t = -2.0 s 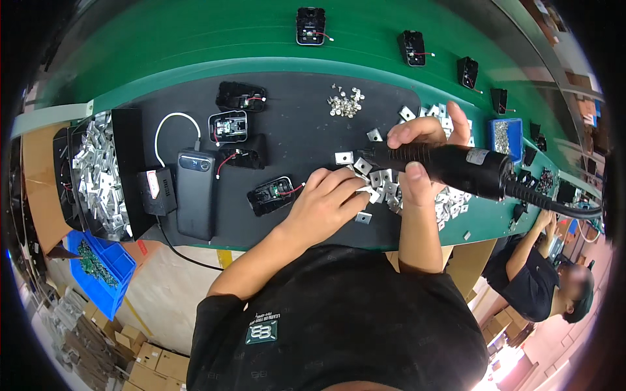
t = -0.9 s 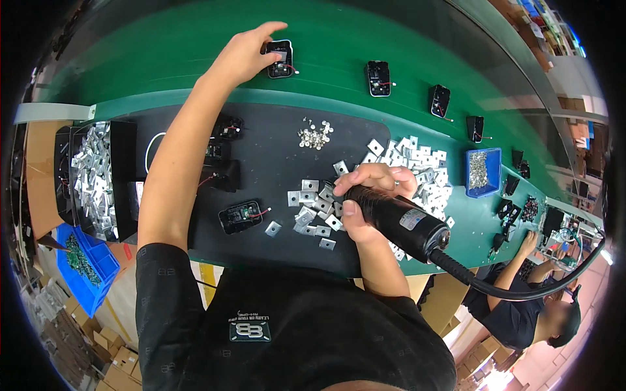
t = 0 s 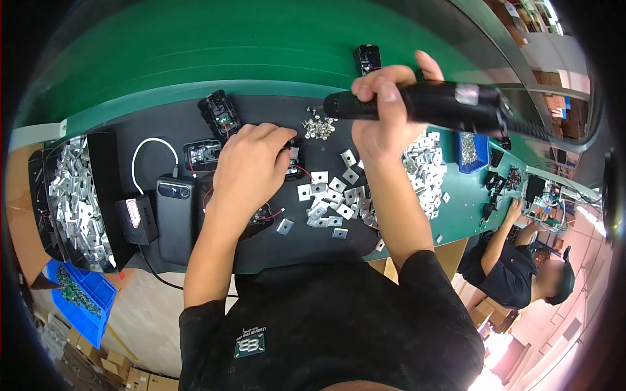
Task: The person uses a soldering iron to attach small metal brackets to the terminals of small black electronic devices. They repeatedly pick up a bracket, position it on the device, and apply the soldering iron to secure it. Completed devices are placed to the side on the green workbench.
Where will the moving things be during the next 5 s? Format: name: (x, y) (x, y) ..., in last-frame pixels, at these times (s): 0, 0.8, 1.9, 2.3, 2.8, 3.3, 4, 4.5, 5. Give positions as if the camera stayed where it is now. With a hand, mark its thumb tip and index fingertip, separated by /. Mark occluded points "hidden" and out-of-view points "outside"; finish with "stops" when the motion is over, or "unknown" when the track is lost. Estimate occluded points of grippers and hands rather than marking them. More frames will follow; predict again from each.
black electric screwdriver: (421, 104) (432, 157) (418, 163) (407, 154) (400, 145) (394, 135) (384, 139) (445, 162) (444, 152)
black device housing with red wire: (290, 159) (288, 148) (288, 148) (288, 148) (290, 157) (289, 159) (291, 158) (137, 124) (137, 128)
black device housing with red wire: (368, 61) (368, 61) (368, 61) (368, 61) (368, 61) (368, 61) (368, 61) (368, 61) (327, 52)
small square metal bracket: (293, 154) hidden (288, 151) (288, 151) (288, 151) hidden hidden (134, 123) (136, 125)
left hand: (287, 151)/(290, 133) (302, 169)/(305, 147) (298, 179)/(293, 170) (294, 178)/(290, 166) (289, 189)/(292, 129) (286, 182)/(293, 128) (293, 177)/(292, 128) (139, 130)/(121, 96) (317, 70)/(320, 26)
right hand: (384, 87)/(424, 54) (475, 159)/(487, 85) (441, 179)/(453, 94) (418, 168)/(430, 89) (391, 144)/(414, 92) (365, 133)/(393, 90) (379, 144)/(392, 108) (454, 156)/(461, 122) (426, 139)/(442, 114)

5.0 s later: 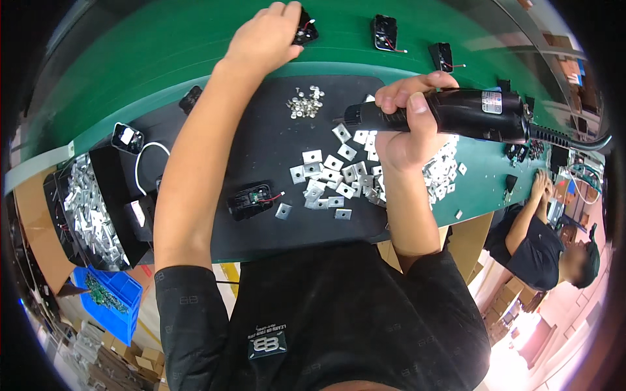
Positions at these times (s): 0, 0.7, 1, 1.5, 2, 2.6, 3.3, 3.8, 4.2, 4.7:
black electric screwdriver: (440, 113) (422, 114) (433, 123) (423, 59) (408, 51) (423, 109) (422, 129) (415, 132) (404, 118) (390, 108)
black device housing with red wire: (304, 28) (263, 131) (263, 131) (263, 131) (263, 131) (275, 142) (272, 130) (272, 130) (276, 139) (274, 142)
left hand: (298, 48)/(291, 5) (290, 166)/(302, 108) (317, 141)/(320, 132) (319, 142)/(319, 139) (267, 144)/(257, 136) (272, 137)/(268, 117) (306, 163)/(300, 149) (297, 165)/(288, 154) (274, 145)/(269, 116) (274, 156)/(268, 109)
right hand: (414, 100)/(432, 71) (400, 110)/(410, 83) (433, 119)/(438, 87) (395, 43)/(405, 19) (382, 39)/(393, 10) (453, 113)/(446, 45) (474, 148)/(470, 79) (463, 155)/(456, 80) (421, 126)/(422, 51) (384, 108)/(388, 44)

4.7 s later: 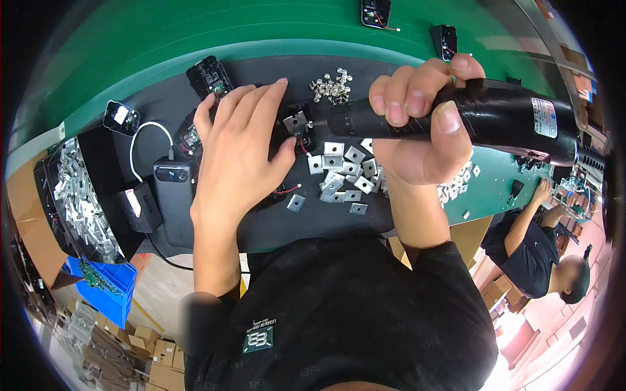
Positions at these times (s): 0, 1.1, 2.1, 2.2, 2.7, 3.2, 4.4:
black electric screwdriver: (455, 117) (435, 116) (522, 165) (522, 159) (512, 122) (485, 90) (508, 143)
black device housing with red wire: (294, 128) (305, 125) (148, 110) (152, 103) stops
small square metal bracket: hidden hidden hidden hidden (377, 127) (315, 10) hidden
left hand: (291, 142)/(290, 89) (310, 140)/(302, 91) (157, 100)/(132, 68) (280, 103)/(253, 77) (367, 128)/(360, 119) (311, 13)/(302, 7) (316, 144)/(322, 109)
right hand: (449, 117)/(461, 44) (362, 106)/(401, 72) (543, 174)/(554, 143) (535, 156)/(545, 129) (502, 101)/(514, 79) (466, 66)/(478, 54) (525, 147)/(534, 102)

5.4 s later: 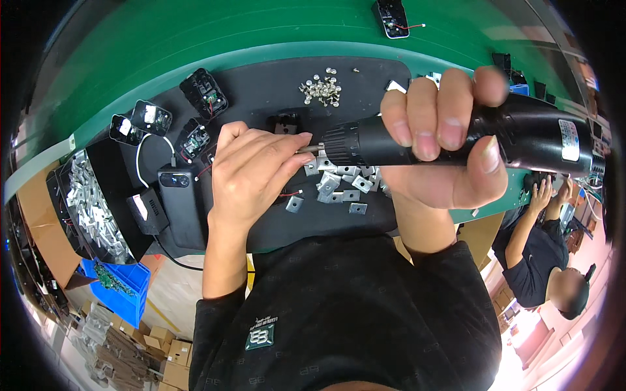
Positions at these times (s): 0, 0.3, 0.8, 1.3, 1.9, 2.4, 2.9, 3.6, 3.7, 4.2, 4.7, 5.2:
black electric screwdriver: (460, 137) (455, 125) (426, 103) (412, 97) (506, 116) (480, 72) (506, 121) (510, 155) (512, 153) (515, 150) (513, 155) (499, 148)
black device housing with red wire: (285, 125) (285, 125) (291, 138) (291, 139) (117, 145) (133, 162) stops
black device housing with red wire: (392, 19) (392, 19) (392, 19) (392, 19) (392, 19) (392, 19) (392, 19) (392, 19) (392, 19) (392, 19) (320, 28) (311, 149)
small square metal bracket: (286, 129) (286, 129) (286, 129) (286, 129) (113, 140) (132, 160) stops
small square metal bracket: hidden hidden hidden hidden hidden hidden hidden (322, 154) (324, 142) (339, 10) (336, 19) hidden
left hand: (308, 158)/(301, 141) (293, 171)/(286, 101) (291, 157)/(293, 100) (299, 156)/(296, 100) (134, 155)/(98, 132) (243, 130)/(237, 108) (314, 159)/(321, 146) (313, 156)/(309, 144) (313, 148)/(309, 137) (332, 8)/outside (328, 25)/(332, 2) (322, 149)/(325, 110)
right hand: (493, 170)/(499, 91) (477, 138)/(481, 64) (374, 97)/(401, 45) (321, 100)/(364, 68) (534, 113)/(540, 75) (460, 40)/(474, 32) (530, 116)/(527, 82) (541, 173)/(542, 119) (541, 174)/(542, 119) (535, 167)/(531, 117) (534, 166)/(533, 118) (542, 161)/(539, 103)

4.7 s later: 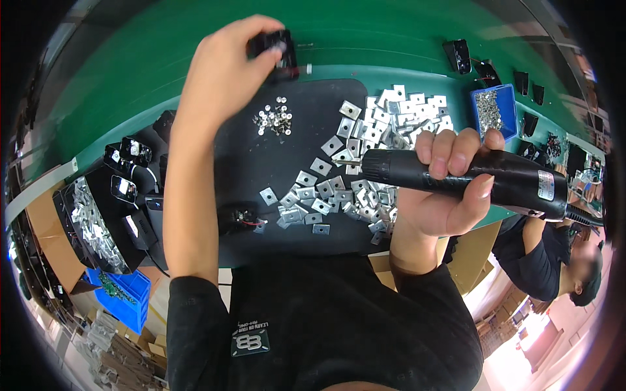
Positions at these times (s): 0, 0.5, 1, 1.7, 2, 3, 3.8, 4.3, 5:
black electric screwdriver: (468, 176) (442, 171) (412, 188) (389, 201) (379, 216) (381, 215) (362, 184) (353, 180) (376, 197)
black device housing with red wire: (276, 55) (264, 179) (263, 162) (263, 162) (263, 162) (263, 162) (269, 172) (269, 173) (265, 187)
small square metal bracket: (280, 48) hidden hidden hidden hidden hidden (269, 167) (269, 167) (263, 180)
left hand: (274, 55)/(276, 30) (276, 177)/(273, 141) (288, 191)/(284, 178) (288, 196)/(285, 181) (293, 198)/(284, 186) (289, 200)/(281, 186) (272, 195)/(267, 141) (274, 195)/(265, 141) (257, 184)/(269, 157)
right hand: (493, 188)/(498, 127) (498, 184)/(497, 109) (470, 213)/(478, 112) (430, 249)/(450, 165) (415, 276)/(441, 201) (420, 275)/(442, 197) (356, 196)/(385, 110) (340, 187)/(368, 107) (394, 222)/(420, 121)

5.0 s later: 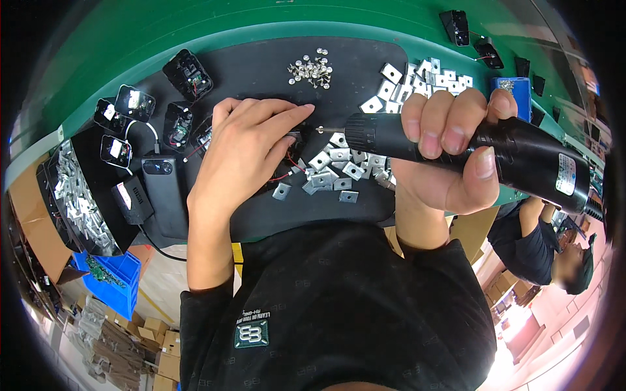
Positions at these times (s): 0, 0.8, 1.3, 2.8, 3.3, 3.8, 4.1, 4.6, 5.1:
black electric screwdriver: (469, 147) (445, 134) (443, 126) (471, 136) (486, 149) (483, 138) (465, 93) (468, 76) (483, 97)
black device housing with red wire: (203, 137) (203, 137) (203, 137) (203, 137) (232, 116) (257, 114) stops
small square metal bracket: hidden hidden hidden hidden hidden hidden hidden (257, 140) (257, 114)
left hand: (284, 142)/(302, 111) (300, 165)/(304, 96) (303, 163)/(305, 97) (162, 177)/(144, 154) (232, 147)/(237, 88) (316, 177)/(314, 158) (318, 172)/(315, 163) (252, 151)/(241, 142) (252, 121)/(245, 109)
right hand: (493, 170)/(508, 84) (436, 140)/(459, 59) (400, 126)/(437, 80) (485, 145)/(495, 94) (487, 147)/(505, 108) (488, 134)/(506, 103) (446, 65)/(472, 44) (464, 52)/(489, 36) (511, 92)/(515, 59)

